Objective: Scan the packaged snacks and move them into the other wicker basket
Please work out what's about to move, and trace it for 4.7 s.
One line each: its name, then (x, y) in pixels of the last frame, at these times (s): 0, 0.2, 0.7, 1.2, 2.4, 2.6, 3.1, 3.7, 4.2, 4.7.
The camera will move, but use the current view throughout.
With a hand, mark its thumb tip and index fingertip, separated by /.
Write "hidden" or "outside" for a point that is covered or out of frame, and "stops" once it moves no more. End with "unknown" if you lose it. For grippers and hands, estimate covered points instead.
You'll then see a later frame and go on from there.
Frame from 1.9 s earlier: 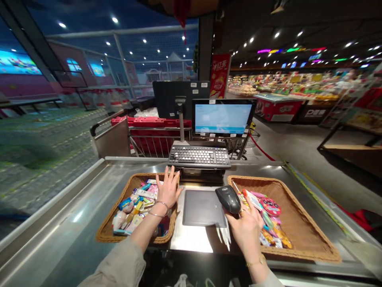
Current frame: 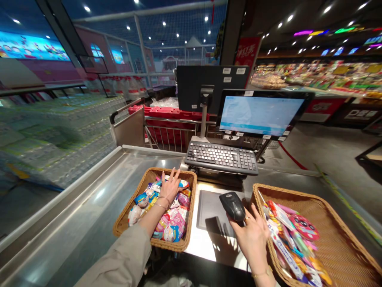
black handheld barcode scanner: (232, 206) (230, 206) (232, 208) (231, 208) (232, 209) (233, 210) (238, 213) (241, 217) stops
white and blue egg-shaped snack: hidden hidden (175, 189) (175, 187) (190, 182) (195, 181) (211, 186) (218, 189) stops
left hand: (181, 188)/(181, 181) (177, 190)/(172, 186) (175, 190)/(175, 184) (174, 194)/(173, 184) (188, 189)/(187, 177) (194, 189)/(193, 177) (208, 194)/(210, 180) (215, 197)/(218, 182) stops
right hand: (231, 215)/(236, 212) (230, 215)/(234, 211) (231, 217)/(234, 211) (232, 217)/(235, 212) (235, 223)/(235, 214) (236, 224)/(236, 214) (242, 227)/(240, 218) (248, 233)/(244, 221) (247, 233)/(243, 220) (248, 234)/(243, 218)

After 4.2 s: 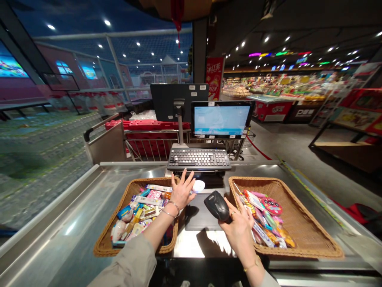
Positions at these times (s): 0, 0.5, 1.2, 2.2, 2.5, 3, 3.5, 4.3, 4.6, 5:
black handheld barcode scanner: (217, 206) (216, 206) (216, 208) (217, 209) (228, 208) (254, 215) (285, 228) (282, 223) (252, 206) (227, 200)
white and blue egg-shaped snack: (198, 186) (198, 185) (197, 188) (196, 188) (203, 186) (223, 188) (241, 195) (254, 208) (260, 215) (268, 222)
left hand: (196, 193)/(197, 180) (196, 192)/(197, 180) (194, 195)/(197, 181) (193, 193)/(197, 182) (200, 192)/(204, 180) (220, 194)/(225, 182) (240, 199)/(246, 189) (243, 192)/(251, 181) (217, 188)/(221, 175) (195, 192)/(196, 178)
right hand: (223, 218)/(219, 208) (223, 219)/(219, 206) (225, 221)/(219, 212) (225, 221)/(221, 214) (235, 220)/(232, 209) (257, 225)/(258, 217) (286, 239)/(292, 234) (280, 231)/(286, 227) (252, 215)/(258, 206) (229, 210)/(230, 202)

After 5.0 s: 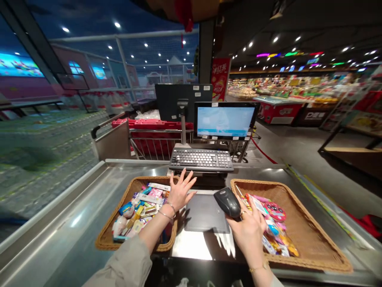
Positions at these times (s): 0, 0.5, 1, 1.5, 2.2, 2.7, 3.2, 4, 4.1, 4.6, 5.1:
black handheld barcode scanner: (227, 202) (208, 200) (201, 202) (198, 201) (198, 200) (196, 200) (197, 202) (200, 201) stops
left hand: (195, 192)/(197, 179) (167, 195)/(169, 183) (150, 199)/(155, 189) (140, 199)/(144, 191) (154, 202)/(157, 194) (145, 207)/(146, 203) (147, 207)/(144, 207) (150, 194)/(147, 196) (149, 196)/(147, 195) (148, 210)/(151, 203) (148, 209)/(148, 207)
right hand: (229, 213)/(231, 204) (211, 211)/(211, 204) (203, 212)/(204, 207) (199, 211)/(201, 209) (200, 209)/(201, 207) (197, 210)/(199, 206) (198, 210)/(200, 208) (203, 211)/(204, 204) stops

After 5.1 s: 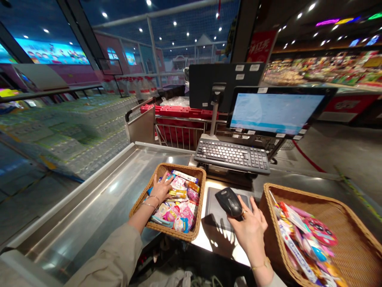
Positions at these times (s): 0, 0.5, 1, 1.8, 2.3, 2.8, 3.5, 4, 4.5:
black handheld barcode scanner: (229, 203) (230, 204) (234, 204) (246, 208) (253, 212) (257, 213) (305, 234) (354, 261) outside
yellow candy stick pack: (178, 194) (179, 189) (192, 181) (222, 180) (232, 180) (234, 181) (264, 189) (285, 200) (312, 221)
left hand: (172, 194)/(172, 192) (173, 190)/(173, 190) (186, 184)/(184, 184) (214, 184)/(211, 183) (225, 185)/(221, 184) (228, 185)/(224, 184) (254, 190)/(251, 189) (275, 199)/(272, 197) (303, 212)/(305, 204)
right hand: (231, 214)/(232, 206) (233, 216)/(234, 207) (237, 217)/(237, 212) (251, 222)/(249, 218) (258, 227)/(255, 220) (263, 229)/(260, 219) (304, 244)/(313, 237) (348, 270)/(358, 268) outside

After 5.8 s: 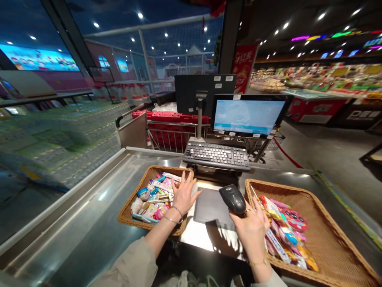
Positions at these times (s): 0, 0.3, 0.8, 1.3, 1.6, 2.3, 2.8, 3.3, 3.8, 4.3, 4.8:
black handheld barcode scanner: (233, 199) (226, 198) (220, 198) (219, 198) (221, 199) (223, 197) (222, 198) (219, 199) (221, 200) stops
pink and red egg-shaped snack: (161, 213) hidden hidden hidden hidden (174, 187) (160, 188) (161, 190) (170, 184) stops
left hand: (200, 191)/(197, 180) (187, 195)/(184, 184) (174, 204)/(173, 196) (174, 211)/(166, 202) (171, 212)/(167, 202) (177, 191)/(178, 183) (163, 192)/(164, 186) (163, 193)/(166, 189) (173, 188)/(171, 182) (170, 193)/(171, 185) (169, 191)/(172, 183)
right hand: (233, 208)/(236, 202) (227, 207)/(232, 199) (221, 206)/(224, 200) (220, 208)/(223, 200) (222, 208)/(225, 200) (224, 208)/(227, 200) (223, 208)/(226, 199) (220, 209)/(224, 200) (223, 211)/(226, 203) stops

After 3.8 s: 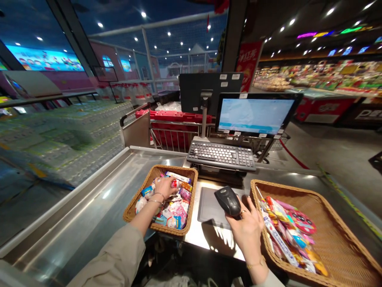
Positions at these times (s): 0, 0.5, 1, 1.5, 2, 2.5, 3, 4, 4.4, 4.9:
black handheld barcode scanner: (227, 201) (229, 201) (230, 202) (230, 203) (230, 205) (231, 206) (232, 206) (234, 210) (229, 209) (224, 208)
pink and red egg-shaped snack: (175, 183) (175, 187) (176, 186) (188, 178) (201, 180) (210, 182) (212, 182) (211, 180) (210, 179) (205, 179)
left hand: (177, 188)/(176, 181) (175, 192)/(175, 184) (174, 190)/(177, 182) (185, 182)/(187, 173) (200, 185)/(201, 174) (208, 187)/(210, 176) (209, 187)/(212, 176) unknown
right hand: (230, 212)/(232, 204) (231, 213)/(233, 205) (232, 213)/(234, 206) (233, 216)/(233, 208) (234, 217)/(233, 210) (238, 218)/(235, 214) (240, 219)/(236, 211) (240, 221)/(237, 209) (235, 220)/(233, 211) (229, 218)/(227, 210)

